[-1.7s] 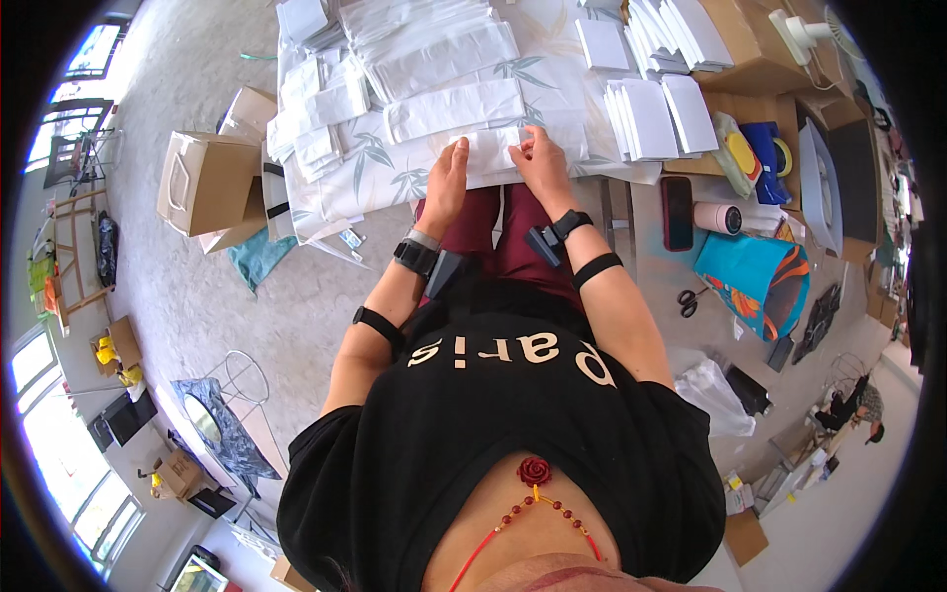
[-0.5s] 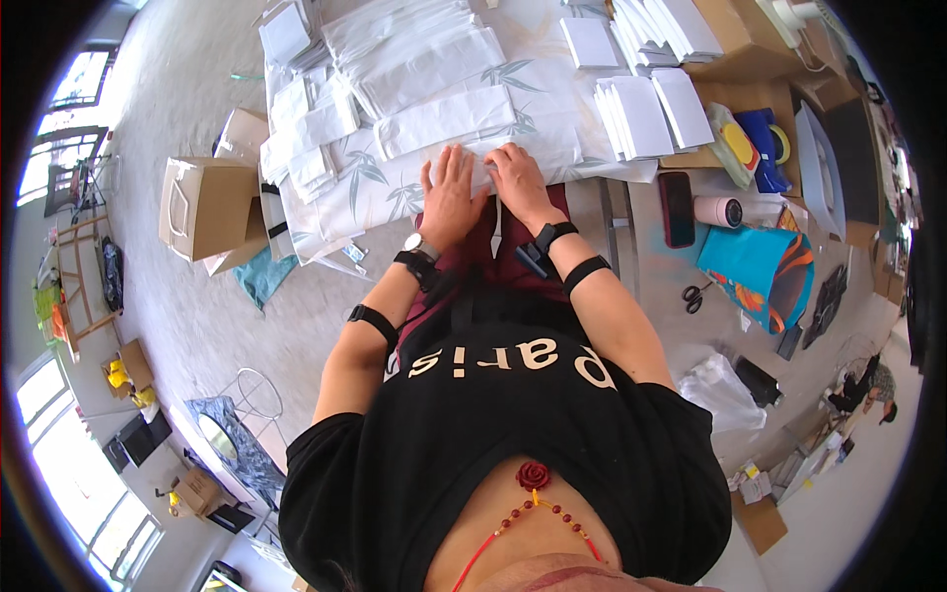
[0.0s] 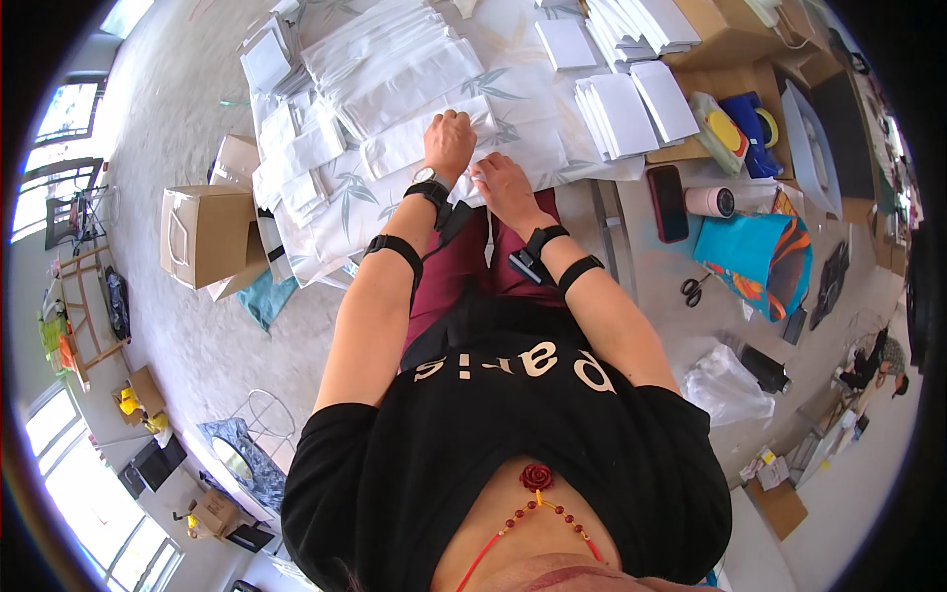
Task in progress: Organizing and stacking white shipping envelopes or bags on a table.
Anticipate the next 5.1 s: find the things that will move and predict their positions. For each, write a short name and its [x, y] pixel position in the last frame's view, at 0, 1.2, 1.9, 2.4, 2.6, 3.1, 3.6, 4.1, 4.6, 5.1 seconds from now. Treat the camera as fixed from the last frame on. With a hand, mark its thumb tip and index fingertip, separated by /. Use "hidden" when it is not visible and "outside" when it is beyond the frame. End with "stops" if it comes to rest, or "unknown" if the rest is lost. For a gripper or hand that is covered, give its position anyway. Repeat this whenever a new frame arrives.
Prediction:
long white plastic bag: [423, 138] [373, 150] [406, 170] [389, 172] [361, 157] [400, 167] [428, 172] [420, 184] [403, 186] [410, 191]
left hand: [470, 129]/[464, 126] [328, 151]/[330, 151] [407, 180]/[405, 173] [390, 184]/[387, 177] [362, 188]/[356, 179] [398, 171]/[393, 164] [415, 171]/[413, 164] [399, 182]/[395, 177] [352, 189]/[357, 186] [361, 193]/[360, 198]
right hand: [476, 180]/[476, 172] [477, 178]/[473, 168] [413, 176]/[414, 166] [400, 179]/[400, 169] [373, 179]/[370, 169] [406, 172]/[404, 161] [440, 167]/[438, 161] [439, 174]/[436, 170] [442, 168]/[443, 169] [451, 174]/[449, 173]

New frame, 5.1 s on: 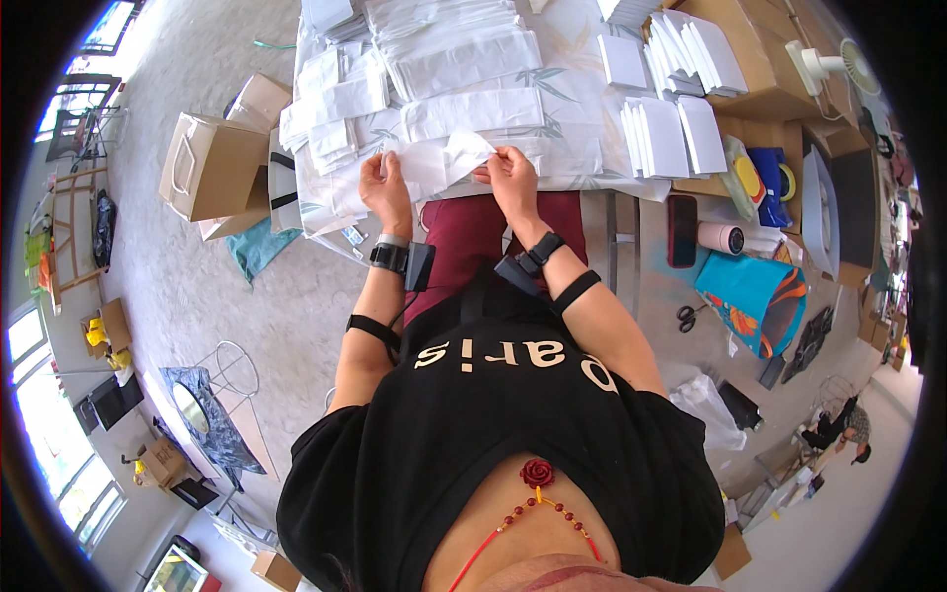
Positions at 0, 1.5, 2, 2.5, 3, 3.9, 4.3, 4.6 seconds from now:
long white plastic bag: [442, 163] [472, 161] [462, 162] [499, 160] [488, 159] [487, 160] [501, 161] [505, 156]
left hand: [393, 153]/[390, 158] [402, 164]/[393, 162] [373, 169]/[364, 166] [492, 165]/[497, 144] [554, 189]/[536, 141] [554, 191]/[536, 143] [504, 145]/[507, 149] [483, 150]/[481, 153]
right hand: [488, 155]/[485, 154] [531, 165]/[538, 172] [531, 167]/[539, 173] [548, 165]/[560, 167] [590, 161]/[609, 158] [572, 147]/[582, 141] [517, 156]/[525, 146] [530, 157]/[540, 144]

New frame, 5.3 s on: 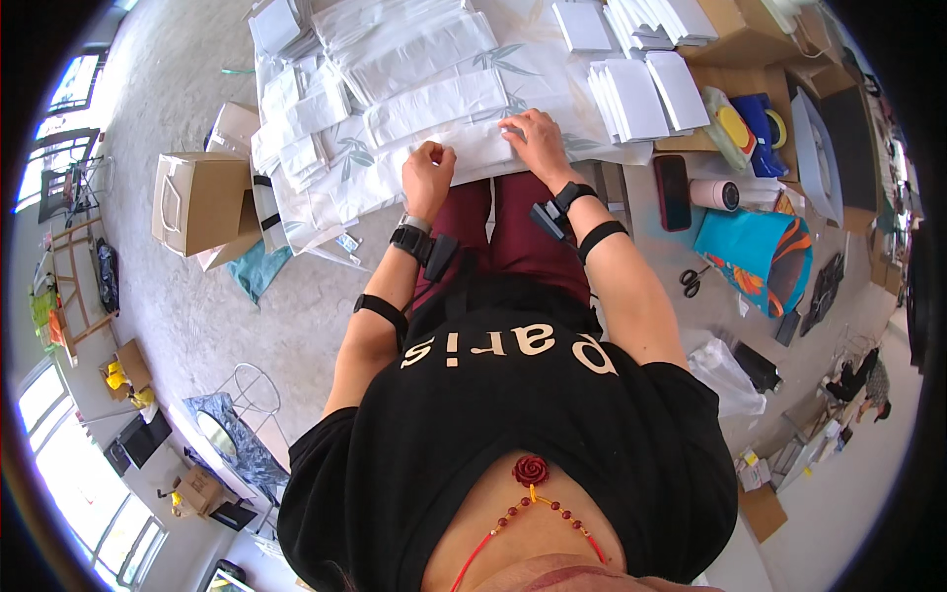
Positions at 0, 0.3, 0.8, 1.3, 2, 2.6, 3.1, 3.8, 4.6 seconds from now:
long white plastic bag: [471, 147] [470, 148] [454, 151] [436, 156] [417, 149] [475, 138] [484, 140] [478, 145] [442, 154]
left hand: [449, 150]/[442, 153] [448, 150]/[440, 154] [389, 162]/[374, 158] [351, 194]/[340, 199] [436, 164]/[373, 138] [424, 175]/[418, 162] [423, 175]/[418, 164] [419, 177]/[414, 166] [413, 172]/[404, 168]
right hand: [504, 135]/[501, 125] [504, 139]/[502, 127] [506, 154]/[499, 126] [508, 152]/[500, 119] [434, 119]/[441, 111] [539, 106]/[536, 97] [557, 125]/[563, 101] [550, 123]/[555, 97] [452, 160]/[448, 143]

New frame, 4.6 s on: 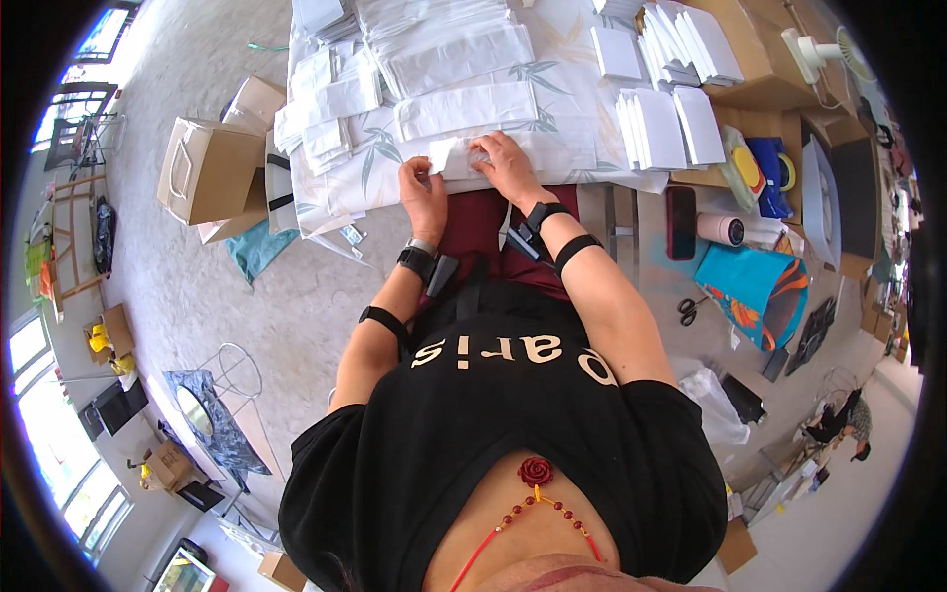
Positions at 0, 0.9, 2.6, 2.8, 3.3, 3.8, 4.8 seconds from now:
long white plastic bag: [466, 157] [466, 155] [506, 156] [496, 160] [497, 160] [492, 161] [477, 163]
long white plastic bag: [466, 108] [466, 108] [466, 108] [466, 108] [457, 108] [457, 110] [425, 108]
left hand: [435, 170]/[427, 166] [451, 156]/[446, 148] [512, 197]/[491, 146] [508, 194]/[492, 147] [508, 112]/[505, 109] [506, 107]/[500, 105] [422, 119]/[420, 110]
right hand: [475, 165]/[473, 147] [470, 171]/[465, 144] [534, 147]/[537, 136] [510, 159]/[508, 151] [507, 163]/[505, 153] [505, 162]/[505, 157] [472, 140]/[473, 128]

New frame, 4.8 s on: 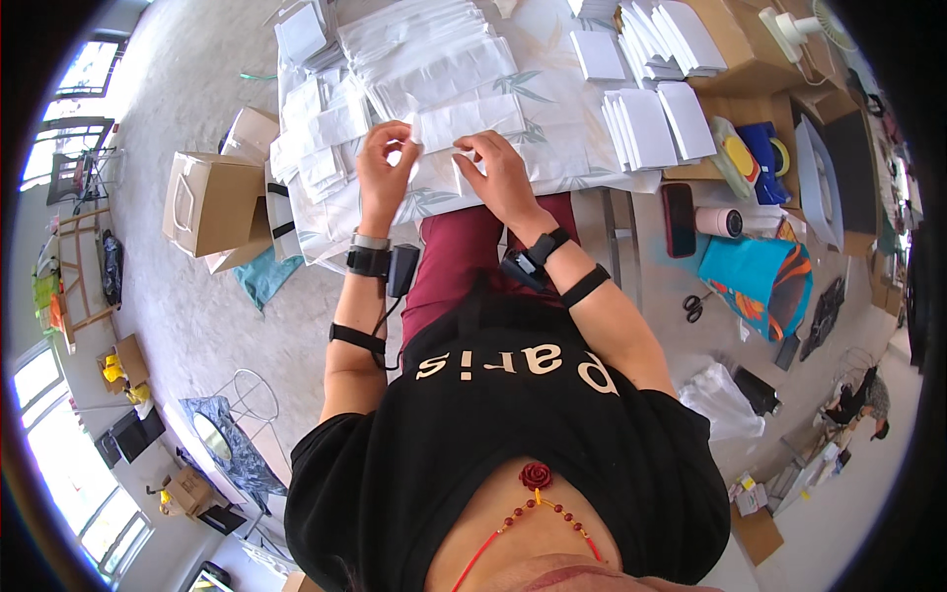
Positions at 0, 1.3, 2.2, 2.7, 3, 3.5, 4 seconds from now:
long white plastic bag: [413, 130] [458, 162] [437, 173] [450, 173] [452, 174] [453, 175] [477, 171]
left hand: [410, 142]/[408, 133] [458, 160]/[453, 152] [368, 193]/[357, 193] [398, 195]/[369, 183] [394, 198]/[365, 188] [392, 200]/[360, 189] [497, 172]/[500, 149]
right hand: [460, 158]/[461, 146] [467, 161]/[474, 151] [513, 171]/[517, 171] [522, 176]/[526, 177] [523, 178]/[527, 180] [525, 181]/[533, 181] [578, 156]/[593, 146]

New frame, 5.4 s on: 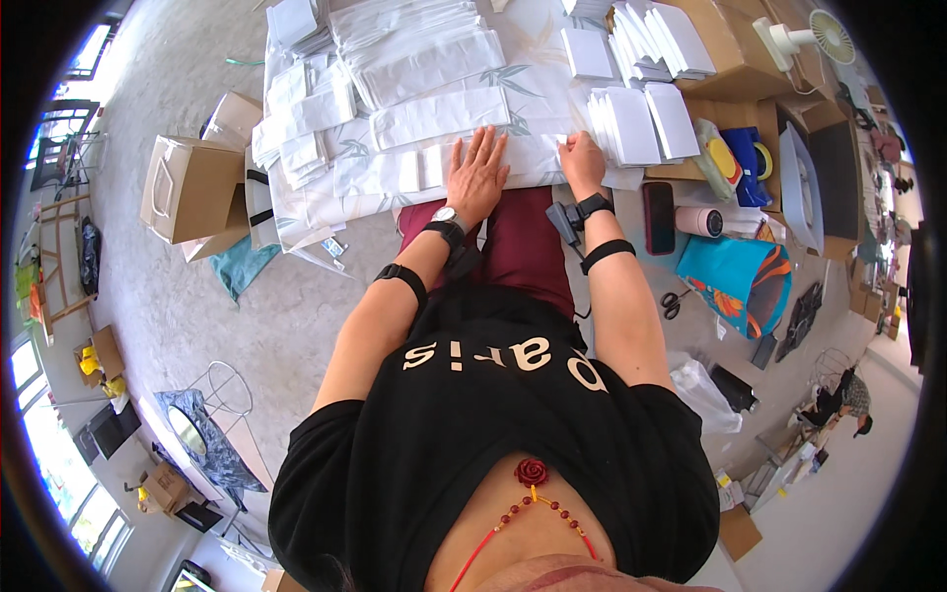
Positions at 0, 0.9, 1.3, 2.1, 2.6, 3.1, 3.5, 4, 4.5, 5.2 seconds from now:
long white plastic bag: [457, 163] [468, 163] [463, 164] [470, 164] [468, 165] [439, 166] [430, 165] [438, 141] [478, 136] [486, 156]
left hand: [507, 167]/[504, 133] [478, 147]/[477, 139] [456, 145]/[459, 152] [449, 156]/[442, 156] [448, 159]/[439, 158] [358, 179]/[332, 176] [350, 176]/[337, 178] [445, 143]/[408, 112] [422, 184]/[402, 161] [421, 184]/[418, 172]
right hand: [558, 145]/[569, 142] [490, 136]/[496, 133] [472, 156]/[473, 147] [502, 152]/[501, 143] [503, 162]/[499, 145] [505, 170]/[498, 143] [505, 169]/[501, 139] [427, 137]/[442, 127] [527, 117]/[527, 110] [556, 150]/[560, 147]

